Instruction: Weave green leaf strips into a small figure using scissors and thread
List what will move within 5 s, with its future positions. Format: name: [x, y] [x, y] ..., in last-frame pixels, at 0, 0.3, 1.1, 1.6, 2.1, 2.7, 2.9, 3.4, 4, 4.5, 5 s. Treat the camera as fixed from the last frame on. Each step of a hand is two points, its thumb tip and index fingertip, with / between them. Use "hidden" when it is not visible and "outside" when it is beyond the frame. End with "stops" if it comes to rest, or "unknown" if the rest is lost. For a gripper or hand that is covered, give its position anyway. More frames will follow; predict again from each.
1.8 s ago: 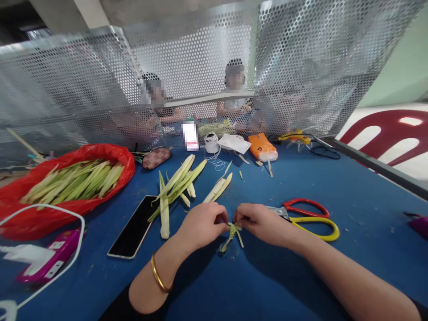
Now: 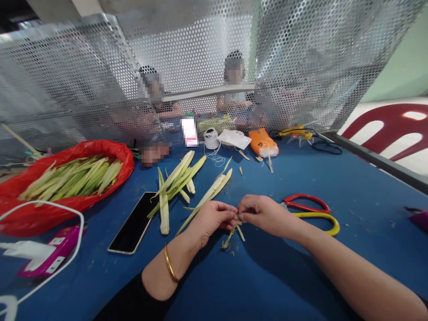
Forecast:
small woven green leaf figure: [233, 231] [233, 230] [232, 228] [233, 230] [232, 228] [231, 224] [232, 224] [233, 223] [232, 221] [229, 223] [228, 219]
left hand: [237, 214]/[238, 213] [242, 218]/[240, 218] [239, 211]/[237, 213] [239, 215]/[237, 214] [238, 217]/[236, 216] [233, 210]/[228, 216] [235, 209]/[231, 214] [236, 209]/[231, 214] [235, 208]/[233, 211] [231, 208]/[231, 211] [232, 206]/[229, 209]
right hand: [241, 215]/[240, 220] [239, 209]/[241, 216] [248, 209]/[244, 215] [248, 220]/[245, 228] [244, 214]/[234, 213] [239, 212]/[233, 212] [242, 215]/[234, 215] [243, 213]/[237, 214] [239, 211]/[236, 213] [247, 216]/[244, 219] [256, 225]/[253, 231]

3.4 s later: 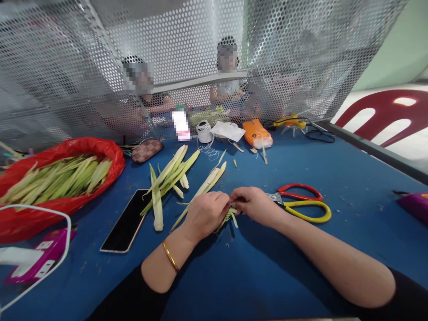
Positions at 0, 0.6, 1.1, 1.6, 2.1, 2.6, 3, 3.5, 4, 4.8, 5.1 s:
left hand: [230, 202]/[226, 208] [229, 201]/[227, 205] [225, 201]/[225, 204] [226, 200]/[223, 203] [226, 195]/[221, 198] [226, 196]/[223, 199] [230, 195]/[227, 199] [227, 199]/[226, 204] [229, 200]/[224, 198] [233, 208]/[233, 209] [234, 208]/[232, 207]
right hand: [237, 206]/[231, 208] [233, 204]/[230, 206] [241, 209]/[238, 212] [249, 217]/[247, 223] [239, 203]/[239, 205] [236, 202]/[236, 202] [235, 201]/[237, 202] [236, 203]/[236, 203] [235, 203]/[235, 204] [228, 201]/[229, 204] [234, 199]/[226, 198]

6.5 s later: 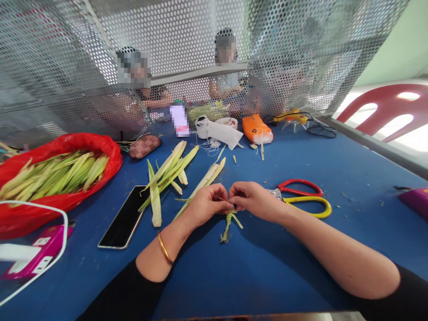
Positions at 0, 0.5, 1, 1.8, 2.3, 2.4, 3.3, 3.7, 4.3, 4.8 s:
small woven green leaf figure: [229, 219] [229, 220] [229, 220] [231, 217] [227, 214] [227, 212] [227, 209] [226, 206] stops
left hand: [236, 206]/[226, 202] [237, 207]/[226, 202] [238, 206]/[226, 201] [232, 204]/[228, 199] [228, 197]/[228, 199] [228, 197]/[229, 199] [227, 194]/[228, 194] stops
right hand: [233, 202]/[232, 203] [233, 198]/[233, 202] [234, 199]/[234, 203] [233, 197]/[229, 200] [233, 200]/[230, 198] [233, 200]/[229, 196] [231, 198]/[225, 195] [230, 195]/[226, 190] [232, 194]/[226, 193] [231, 196]/[227, 198]

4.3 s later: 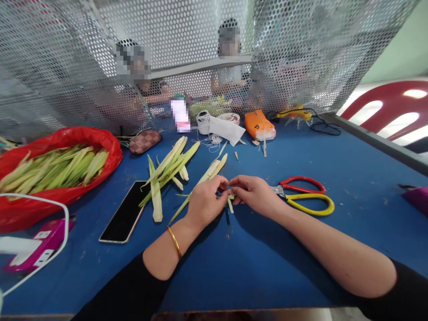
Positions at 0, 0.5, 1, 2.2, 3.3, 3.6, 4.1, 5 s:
small woven green leaf figure: [229, 199] [229, 200] [227, 202] [226, 193] [209, 181] [198, 177] [187, 172] [198, 174]
scissors with red and yellow handles: [294, 193] [294, 193] [294, 193] [294, 193] [280, 193] [240, 187] [237, 199] [236, 200]
left hand: [226, 191]/[229, 186] [225, 190]/[229, 187] [224, 188]/[225, 184] [230, 181]/[235, 192] [207, 171]/[217, 182] [202, 169]/[207, 177] [195, 167]/[199, 176] [204, 172]/[209, 182]
right hand: [233, 190]/[227, 189] [233, 192]/[228, 194] [242, 192]/[238, 196] [230, 181]/[231, 184] [287, 201]/[274, 178] [241, 193]/[235, 186] [239, 201]/[236, 206] [225, 205]/[234, 207]

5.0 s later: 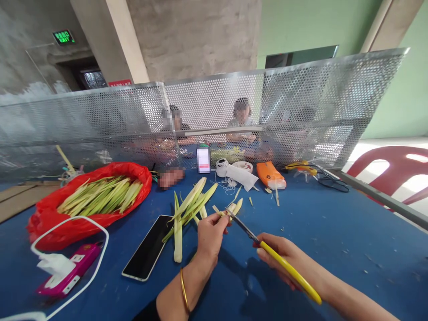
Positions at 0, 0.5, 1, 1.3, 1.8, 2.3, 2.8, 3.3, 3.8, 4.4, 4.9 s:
small woven green leaf figure: [223, 215] [224, 215] [229, 214] [229, 215] [230, 217] [229, 219] [226, 212] [221, 216] [223, 218] [227, 219] [230, 222]
scissors with red and yellow handles: [262, 244] [263, 247] [271, 238] [275, 239] [278, 239] [279, 242] [281, 232] [266, 237] [262, 237] stops
left hand: [228, 214]/[232, 225] [230, 214]/[233, 223] [234, 212]/[235, 209] [233, 215]/[234, 216] [233, 217]/[234, 221] [232, 218]/[231, 221] [231, 213]/[232, 212] [219, 208]/[217, 206] [219, 209]/[221, 209] [222, 210]/[221, 208] [225, 212]/[222, 210]
right hand: [250, 249]/[256, 254] [250, 257]/[259, 260] [263, 251]/[258, 232] [269, 255]/[262, 231] [273, 254]/[265, 232] [274, 257]/[271, 247] [273, 248]/[267, 230] [263, 256]/[259, 225] [259, 258]/[259, 222] [260, 252]/[257, 225] [260, 252]/[257, 227]

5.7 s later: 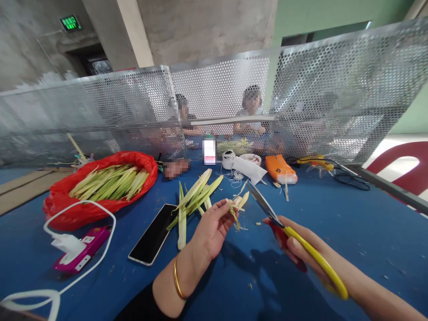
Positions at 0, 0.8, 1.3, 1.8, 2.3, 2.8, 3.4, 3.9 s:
small woven green leaf figure: [234, 210] [229, 207] [230, 208] [229, 207] [228, 208] [239, 216] [240, 219] [242, 215]
scissors with red and yellow handles: [284, 230] [278, 241] [279, 240] [281, 242] [287, 231] [283, 239] [283, 240] [290, 220]
left hand: [230, 202]/[229, 202] [232, 201]/[223, 195] [231, 201]/[223, 194] [231, 200]/[223, 194] [234, 202]/[229, 200] [242, 210]/[245, 212] [244, 213]/[247, 216] [243, 209]/[245, 211]
right hand: [284, 238]/[266, 223] [278, 248]/[265, 249] [270, 247]/[271, 254] [270, 250]/[269, 254] [287, 246]/[269, 224] [275, 258]/[267, 234] [275, 254]/[271, 246] [285, 224]/[284, 215]

